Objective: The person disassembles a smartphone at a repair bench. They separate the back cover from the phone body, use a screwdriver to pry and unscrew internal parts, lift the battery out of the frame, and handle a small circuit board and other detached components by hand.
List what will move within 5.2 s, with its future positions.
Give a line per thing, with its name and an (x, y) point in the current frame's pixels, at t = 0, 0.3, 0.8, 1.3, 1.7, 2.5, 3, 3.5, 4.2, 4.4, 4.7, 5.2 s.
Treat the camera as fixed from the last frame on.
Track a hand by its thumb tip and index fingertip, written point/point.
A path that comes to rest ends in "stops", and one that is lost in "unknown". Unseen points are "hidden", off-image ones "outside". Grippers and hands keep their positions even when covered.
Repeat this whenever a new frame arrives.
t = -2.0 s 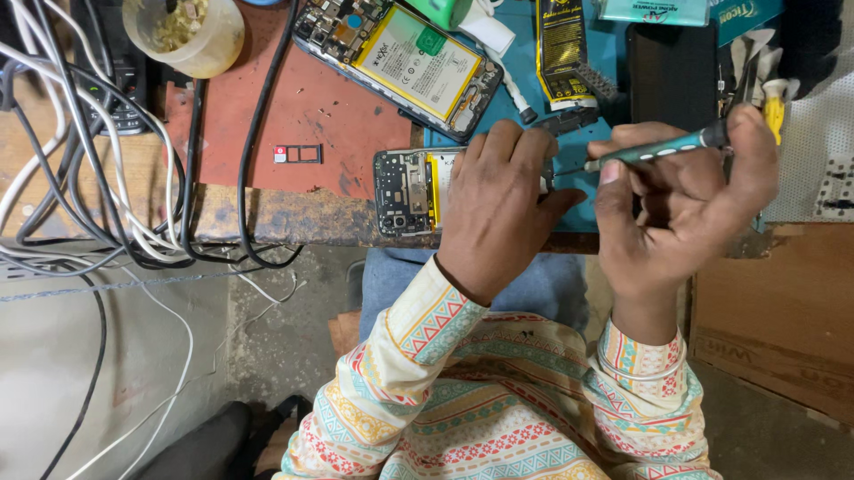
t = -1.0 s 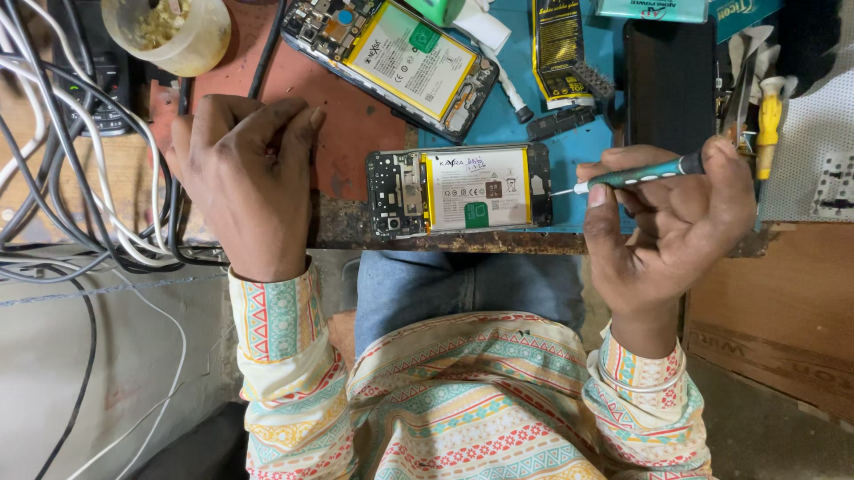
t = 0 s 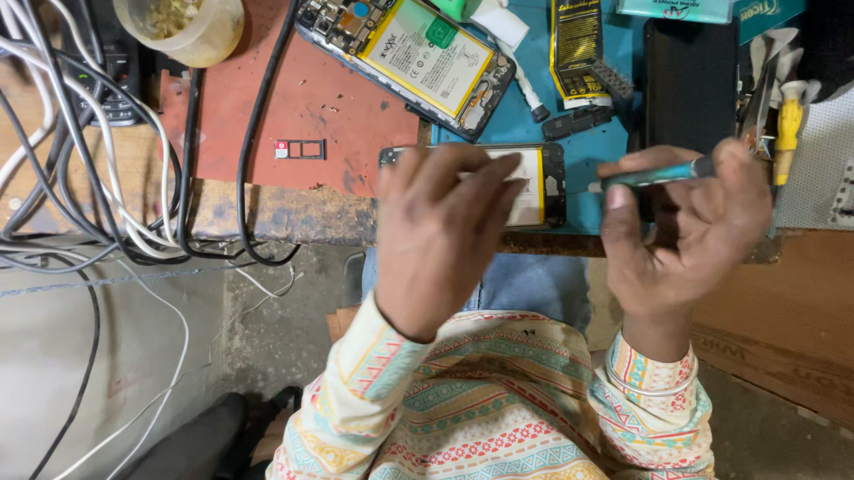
green precision screwdriver: (650, 176) (637, 181) (633, 176) (651, 167) (692, 177) (649, 209) (636, 211) (647, 209) (631, 216) (638, 218) (626, 214) (655, 214)
opened smartphone with handwriting on battery: (480, 187) (452, 189) (450, 190) (451, 189) (451, 189) (465, 187) (465, 187) (465, 187) (452, 188) stops
left hand: (514, 191)/(511, 164) (584, 195)/(571, 185) (573, 198)/(555, 175) (574, 218)/(555, 164) (568, 197)/(558, 188) (306, 110)/(294, 94) (278, 96)/(263, 68) (559, 237)/(568, 197) (572, 237)/(556, 213) (576, 241)/(571, 209) (577, 235)/(554, 203) (561, 240)/(554, 205)
right hand: (597, 202)/(715, 163) (595, 227)/(709, 171) (602, 203)/(700, 163) (613, 190)/(733, 157) (648, 199)/(807, 184) (611, 225)/(734, 204) (612, 231)/(701, 200) (601, 237)/(709, 209) (589, 246)/(698, 204) (619, 232)/(717, 196) (597, 225)/(691, 198) (624, 220)/(744, 208)

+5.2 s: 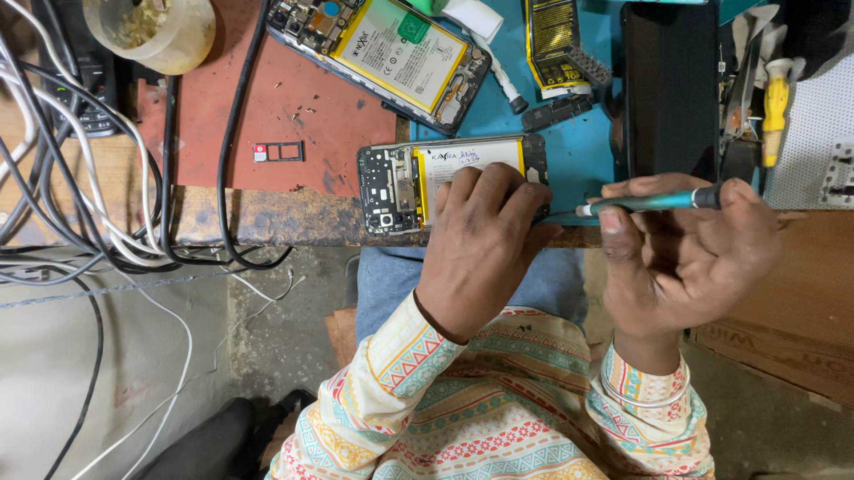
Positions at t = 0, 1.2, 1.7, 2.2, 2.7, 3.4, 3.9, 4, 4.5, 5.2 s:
green precision screwdriver: (646, 203) (671, 202) (625, 207) (605, 215) (600, 218) (602, 212) (612, 214) (620, 207) (603, 216) (629, 200)
left hand: (554, 232)/(545, 198) (437, 161)/(430, 151) (304, 114)/(289, 95) (513, 216)/(507, 181) (550, 232)/(548, 212) (554, 241)/(544, 178) (553, 233)/(558, 199) (554, 227)/(547, 207) (554, 224)/(538, 207) (568, 233)/(532, 195)
right hand: (616, 210)/(734, 193) (636, 211)/(783, 193) (595, 218)/(711, 191) (574, 224)/(674, 204) (572, 237)/(669, 199) (582, 219)/(677, 178) (590, 221)/(693, 173) (592, 215)/(688, 166) (567, 236)/(668, 189) (601, 216)/(716, 176)

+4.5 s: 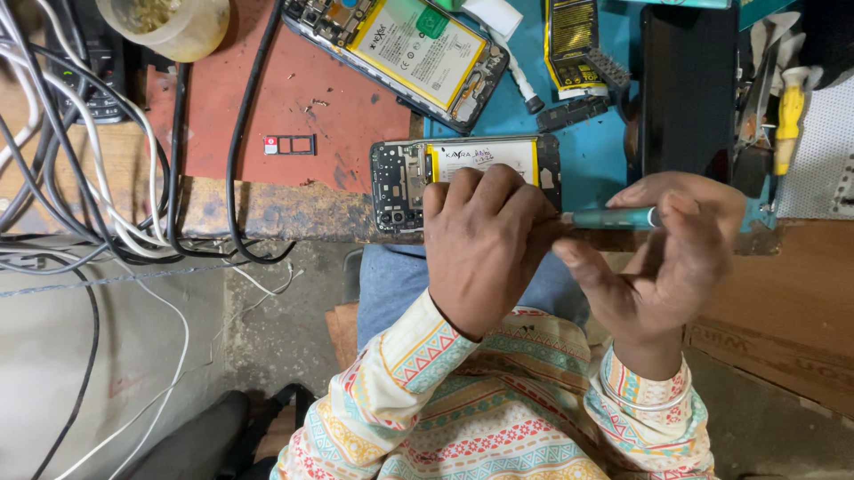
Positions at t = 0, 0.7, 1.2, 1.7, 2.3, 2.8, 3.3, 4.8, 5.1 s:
green precision screwdriver: (611, 219) (637, 204) (688, 207) (660, 210) (697, 212) (670, 198) (648, 175) (614, 209) (625, 199)
left hand: (560, 226)/(544, 207) (574, 235)/(540, 195) (541, 222)/(535, 211) (525, 231)/(529, 201) (513, 224)/(511, 203) (296, 106)/(289, 91) (539, 229)/(534, 138) (551, 237)/(539, 122) (556, 237)/(549, 123)
right hand: (573, 237)/(680, 193) (607, 218)/(728, 182) (651, 218)/(814, 202) (627, 225)/(765, 200) (663, 227)/(811, 214) (666, 225)/(739, 145) (660, 192)/(714, 104) (593, 236)/(663, 153) (594, 230)/(659, 149)

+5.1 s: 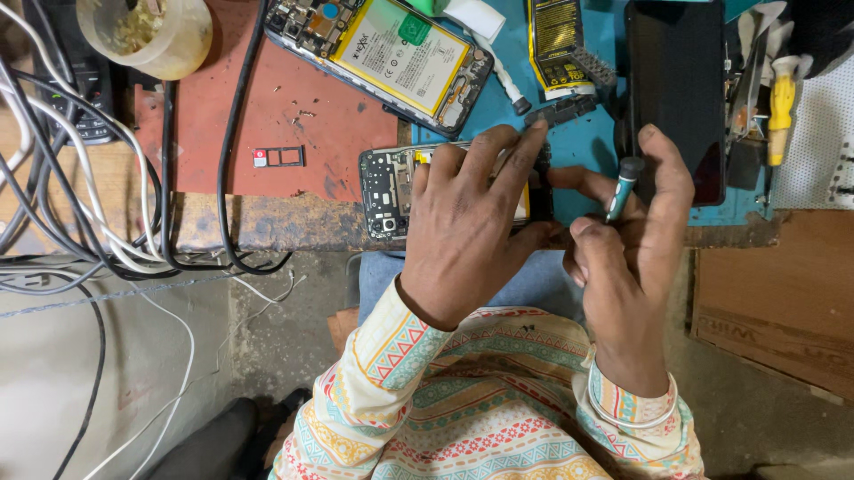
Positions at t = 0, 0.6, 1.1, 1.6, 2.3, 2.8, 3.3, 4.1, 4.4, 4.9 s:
green precision screwdriver: (621, 195) (626, 193) (622, 194) (640, 251) (711, 270) (680, 315) (830, 282) (590, 235) (583, 233) (588, 227)
black speaker cover module: (540, 184) (538, 188) (531, 186) (561, 230) (597, 222) (565, 263) (771, 183) (745, 166) stops
left hand: (553, 235)/(540, 122) (551, 231)/(547, 124) (540, 207)/(526, 154) (532, 253)/(531, 213) (507, 261)/(500, 226) (520, 274)/(512, 223) (468, 247)/(451, 232) (461, 233)/(441, 211) (462, 238)/(443, 213) (472, 241)/(446, 212)
right hand: (590, 227)/(652, 144) (591, 216)/(652, 132) (589, 211)/(648, 143) (573, 243)/(622, 197) (631, 240)/(652, 235) (604, 300)/(633, 262) (774, 215)/(791, 220) (548, 206)/(570, 186) (546, 200)/(560, 185) (551, 193)/(565, 182)

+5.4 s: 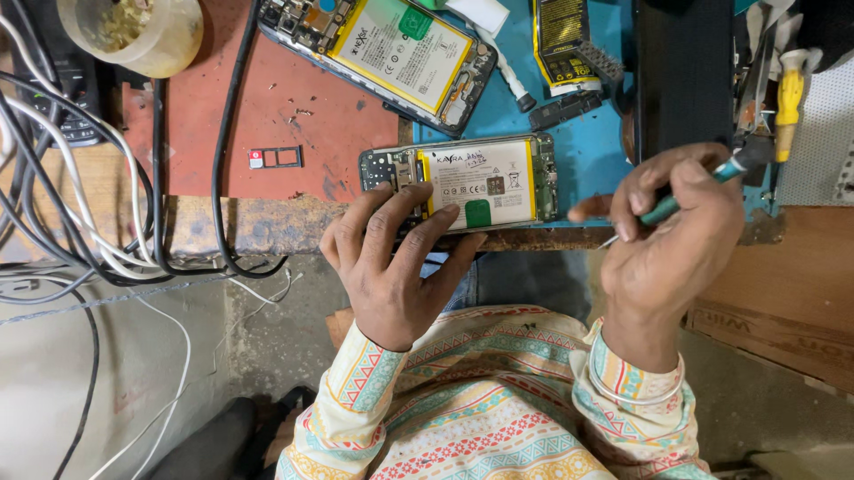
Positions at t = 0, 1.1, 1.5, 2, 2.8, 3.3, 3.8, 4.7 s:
green precision screwdriver: (671, 203) (679, 259) (567, 319) (563, 341) (565, 354) (560, 359) (584, 310) (572, 369)
opened smartphone with handwriting on battery: (458, 184) (430, 202) (379, 196) (388, 197) (394, 198) (392, 200) (396, 201) (402, 200)
small green circuit board: (544, 175) (522, 211) (431, 293) (432, 296) (439, 295) (439, 299) (441, 299) (447, 298)
left hand: (472, 236)/(447, 209) (424, 246)/(308, 137) (263, 155)/(312, 82) (283, 150)/(332, 80) (285, 154)/(334, 83) (285, 160)/(333, 88) (283, 157)/(333, 86) (290, 158)/(338, 88)
right hand: (688, 157)/(650, 179) (668, 248)/(681, 241) (523, 311)/(533, 290) (522, 317)/(526, 300) (521, 318)/(533, 304) (519, 318)/(529, 307) (548, 301)/(549, 282) (531, 351)/(534, 343)

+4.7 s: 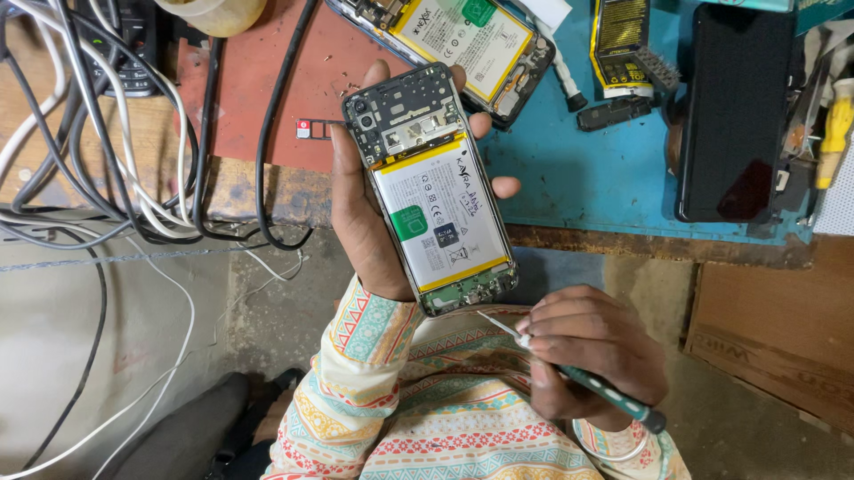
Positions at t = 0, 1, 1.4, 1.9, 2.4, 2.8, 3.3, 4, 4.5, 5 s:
green precision screwdriver: (582, 376) (604, 357) (576, 333) (624, 291) (619, 304) (633, 319) (671, 251) (634, 233) (567, 336) (590, 363)
opened smartphone with handwriting on battery: (430, 189) (437, 189) (437, 187) (428, 188) (426, 189) (427, 188) (433, 187) (432, 189) (449, 196) (472, 217)
small green circuit board: (468, 291) (478, 288) (486, 305) (542, 229) (533, 254) (539, 260) (590, 199) (567, 183) stops
left hand: (325, 136)/(380, 71) (330, 137)/(383, 71) (332, 136)/(385, 71) (325, 138)/(378, 74) (321, 141)/(375, 72) (323, 139)/(378, 71) (326, 137)/(380, 69) (321, 139)/(378, 78) (353, 128)/(410, 66) (400, 127)/(500, 97)
right hand: (541, 354)/(546, 346) (588, 376)/(578, 349) (515, 315)/(544, 310) (569, 268)/(612, 241) (579, 265)/(608, 254) (581, 284)/(621, 269) (633, 227)/(664, 223) (604, 215)/(624, 207) (504, 325)/(544, 321) (507, 354)/(558, 346)

